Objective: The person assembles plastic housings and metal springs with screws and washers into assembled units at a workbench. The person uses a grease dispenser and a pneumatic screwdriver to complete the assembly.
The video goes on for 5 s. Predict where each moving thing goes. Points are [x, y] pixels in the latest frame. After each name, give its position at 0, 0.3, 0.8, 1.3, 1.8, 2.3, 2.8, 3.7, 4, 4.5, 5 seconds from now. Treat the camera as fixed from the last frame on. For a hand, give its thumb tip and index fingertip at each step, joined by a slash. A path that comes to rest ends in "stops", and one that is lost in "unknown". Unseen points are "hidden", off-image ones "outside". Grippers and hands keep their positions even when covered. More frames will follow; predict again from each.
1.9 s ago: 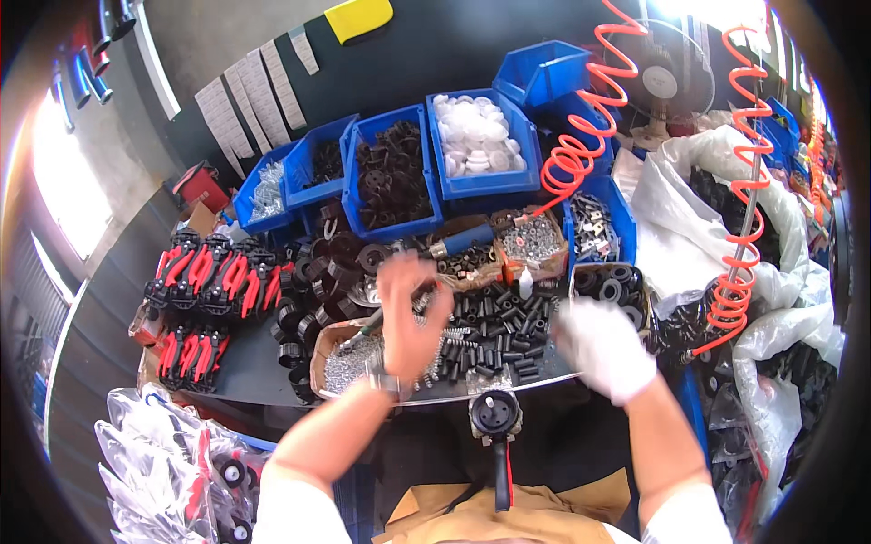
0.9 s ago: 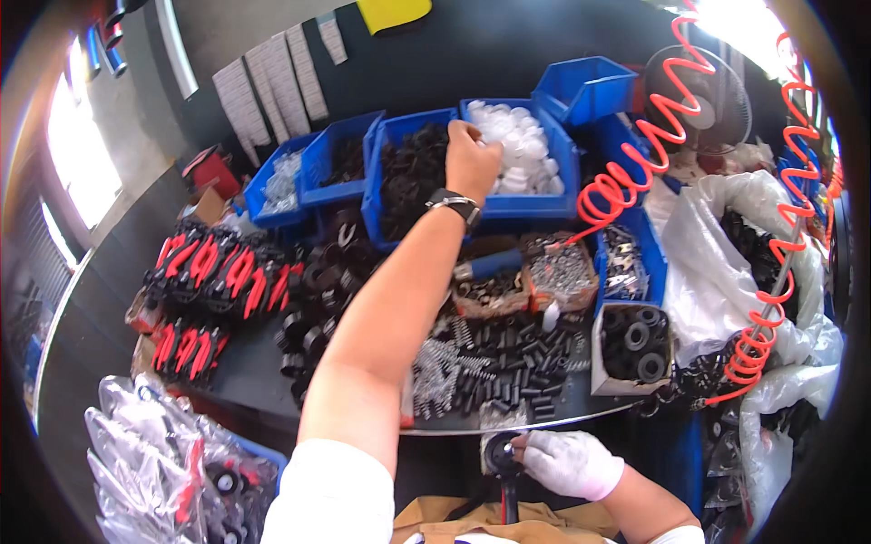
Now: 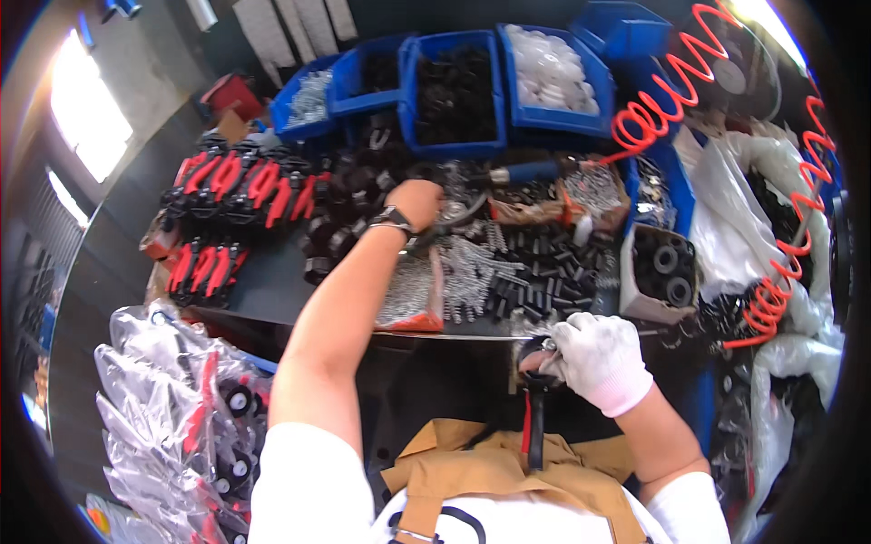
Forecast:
black caulking gun body with red trigger and rod: [536, 367] [536, 367] [536, 367] [536, 367] [536, 367] [536, 367] [536, 367] [536, 367] [543, 379] [424, 269] [543, 283]
white plastic plunger disc: hidden hidden [499, 388] [501, 382] [550, 356] [555, 353] [542, 352] [545, 351] [547, 347] [278, 110] [351, 73]
metal washer: hidden [447, 192] [514, 354] [517, 349] hidden hidden hidden hidden hidden hidden hidden
left hand: [439, 203]/[436, 204] [443, 193]/[434, 195] [500, 354]/[502, 351] [503, 351]/[507, 345] [533, 379]/[546, 367] [574, 366]/[566, 326] [554, 373]/[540, 327] [544, 365]/[553, 343] [560, 373]/[555, 333] [198, 258]/[316, 73] [552, 352]/[512, 320]
right hand: [536, 364]/[565, 345] [631, 358]/[583, 324] [603, 349]/[581, 342] [573, 346]/[571, 350] [585, 195]/[583, 188] [597, 177]/[595, 173] [569, 373]/[553, 348] [556, 367]/[544, 356] [548, 356]/[548, 323] [585, 414]/[583, 415] [612, 430]/[603, 400]

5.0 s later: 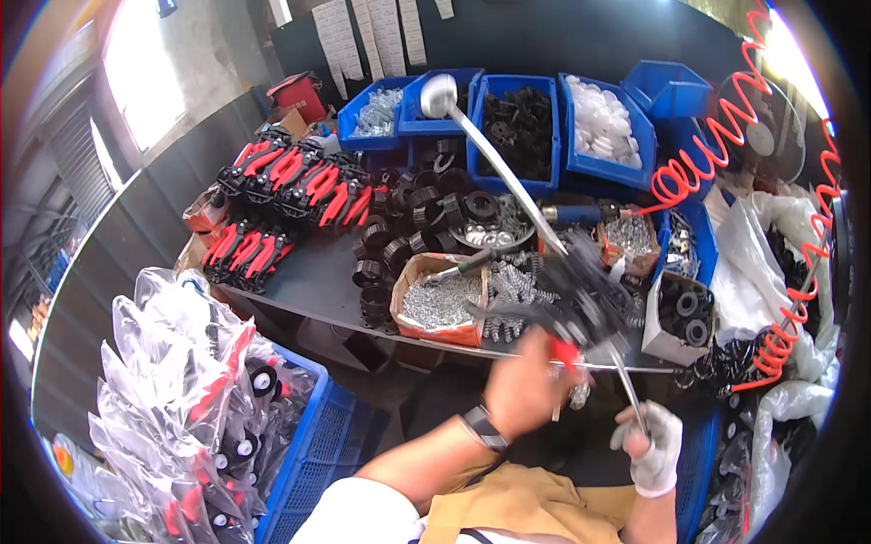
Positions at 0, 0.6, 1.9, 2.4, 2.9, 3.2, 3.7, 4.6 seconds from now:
black caulking gun body with red trigger and rod: [582, 302] [564, 323] [693, 431] [644, 410] [654, 405] [644, 408] [564, 373] [560, 364]
white plastic plunger disc: [438, 95] [404, 79] [588, 165] [552, 143] [534, 181] [509, 163] [569, 177] [551, 194]
black plastic housing cover: hidden hidden hidden hidden [781, 456] [652, 423] [568, 384] [562, 371]
left hand: [579, 371]/[546, 338] [556, 393]/[549, 361] [636, 464]/[631, 472] [621, 432]/[629, 381] [632, 427]/[643, 394] [616, 428]/[642, 400] [563, 359]/[568, 359] [439, 284]/[437, 285]
right hand: [630, 441]/[621, 421] [703, 392]/[695, 391] [702, 432]/[725, 417] unknown

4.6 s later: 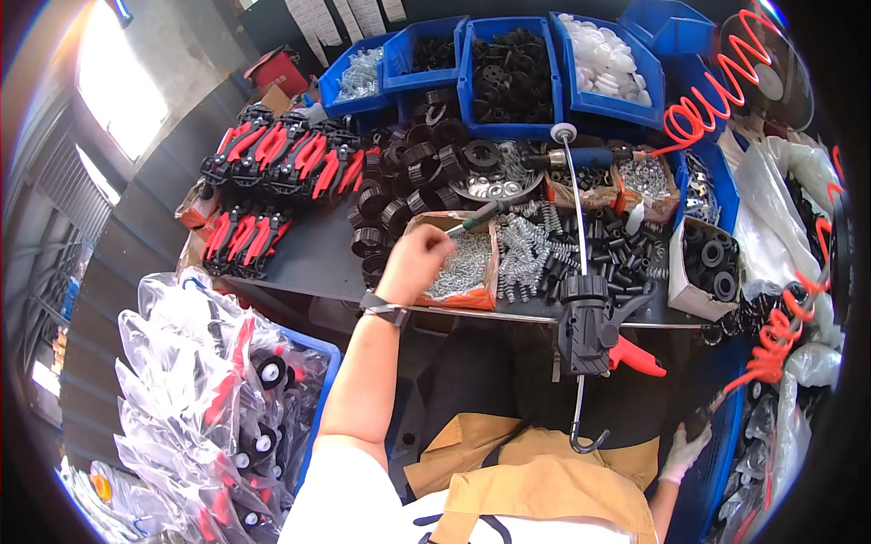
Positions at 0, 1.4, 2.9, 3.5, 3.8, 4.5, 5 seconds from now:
black pneumatic screwdriver: [700, 419] [686, 426] [693, 418] [690, 421] [712, 283] [712, 373] [702, 440]
small silver screws: [450, 239] [572, 396] [578, 381] [568, 386] [570, 391] [573, 399] [575, 405]
left hand: [448, 244]/[446, 245] [562, 371]/[575, 385] [560, 371]/[573, 378] [542, 358]/[559, 365] [485, 331]/[496, 323] [540, 361]/[551, 378] [568, 384]/[582, 401]
right hand: [691, 424]/[717, 415] [647, 469]/[757, 348] [666, 470]/[749, 350] [664, 450]/[756, 336] [671, 275]/[701, 224] [714, 392]/[758, 286] [666, 488]/[757, 370]

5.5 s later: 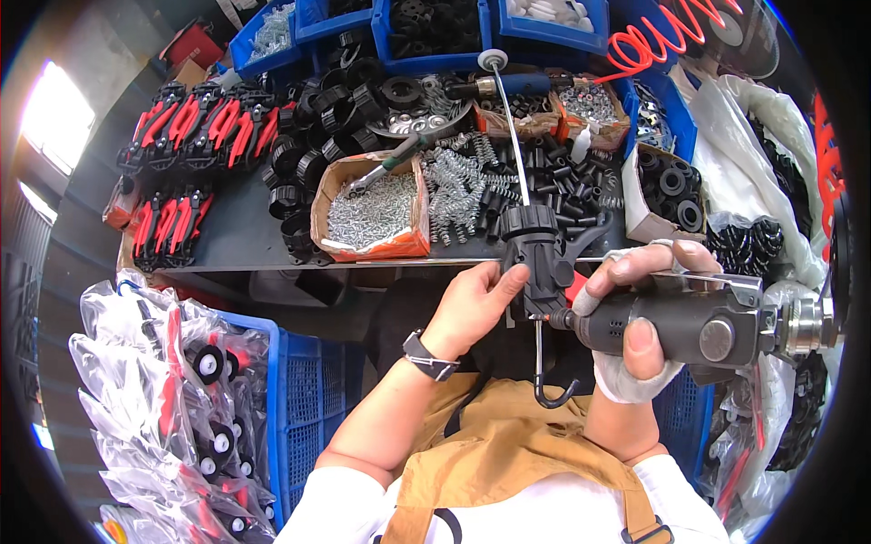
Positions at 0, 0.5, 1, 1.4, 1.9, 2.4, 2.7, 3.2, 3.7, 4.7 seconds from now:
black caulking gun body with red trigger and rod: [536, 262] [536, 262] [536, 262] [536, 262] [540, 264] [534, 265] [534, 265] [573, 313] [628, 374] [663, 479]
black plastic housing cover: [543, 272] [543, 272] [543, 272] [543, 272] [543, 272] [543, 272] [543, 272] [586, 332] hidden hidden
black pneumatic screwdriver: [687, 326] [684, 325] [692, 363] [696, 360] [666, 312] [722, 319] [720, 311] hidden hidden hidden
left hand: [518, 268]/[508, 287] [536, 317]/[509, 289] [536, 333]/[535, 317] [486, 287]/[479, 284] [529, 264]/[513, 304] [395, 195]/[373, 206] [523, 293]/[472, 222] [594, 350]/[536, 234] [612, 402]/[640, 364] [648, 504]/[702, 470]
right hand: [644, 331]/[684, 224] [662, 345]/[707, 223] [666, 401]/[738, 258] [677, 378]/[732, 250] [622, 321]/[652, 248] [711, 306]/[734, 269] [704, 312]/[725, 315] [694, 337]/[704, 301] [656, 442]/[706, 314] outside

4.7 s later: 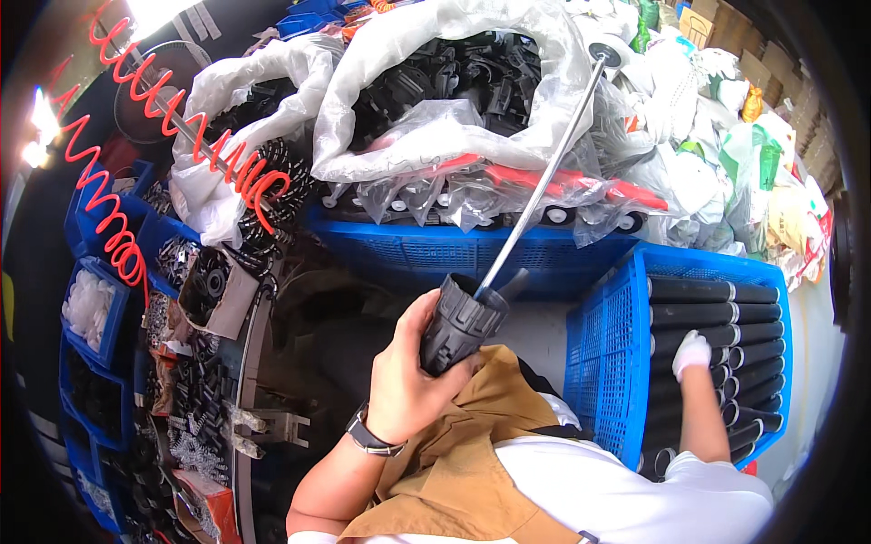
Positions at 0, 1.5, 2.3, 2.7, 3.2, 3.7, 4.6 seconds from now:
black caulking gun body with red trigger and rod: [460, 326] [416, 347] [211, 342] [166, 486] [141, 440] [131, 506] [177, 519]
black barrel tube: [694, 340] [569, 210] [297, 342] [252, 419] [254, 405] [273, 467] [283, 462]
left hand: [470, 361]/[434, 294] [410, 391]/[399, 313] [225, 368]/[224, 314] [175, 486]/[174, 457] [161, 470]/[156, 447] [156, 531]/[143, 507] [192, 543]/[189, 522]
right hand: [690, 350]/[696, 337] [541, 236]/[507, 235] [356, 364]/[295, 315] [353, 369]/[302, 362] [320, 335]/[315, 335] [332, 341]/[331, 329] [376, 384]/[362, 387]

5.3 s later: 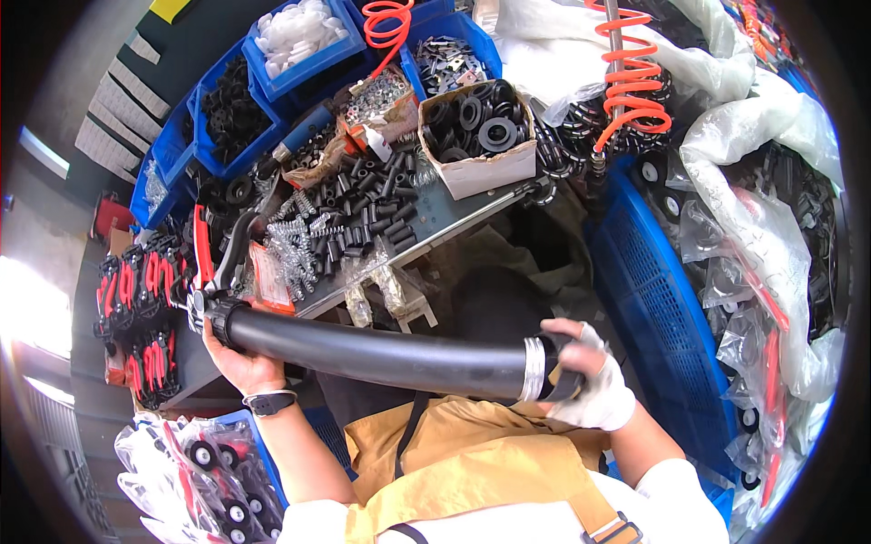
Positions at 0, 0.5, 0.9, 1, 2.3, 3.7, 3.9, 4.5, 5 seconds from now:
black caulking gun body with red trigger and rod: [211, 313] [206, 313] [183, 299] [148, 305] [402, 341] [829, 234] [800, 169] [807, 169] [744, 132]
black barrel tube: [388, 360] [384, 363] [379, 333] [337, 314] [265, 444] [698, 326] [702, 339] [697, 362] [693, 358]
black threaded end cap: [561, 369] [536, 374] [573, 345] [512, 308] hidden [592, 365] [617, 408] [603, 441] [631, 461]
clear plastic bag: hidden hidden hidden hidden hidden [550, 42] [567, 112] [510, 30] [484, 54]
left hand: [204, 317]/[226, 300] [202, 319]/[223, 295] [185, 304]/[210, 277] [160, 322]/[182, 266] [392, 397]/[388, 294] [511, 99]/[521, 98] [558, 199]/[568, 75] outside/[457, 2] [416, 51]/[427, 41]
right hand: [535, 408]/[556, 347] [550, 358]/[525, 392] [524, 379]/[545, 346] [513, 292]/[502, 297] [512, 170]/[473, 220] [621, 367]/[657, 313] [636, 398]/[664, 343] [625, 433]/[659, 369] [641, 449]/[665, 383]

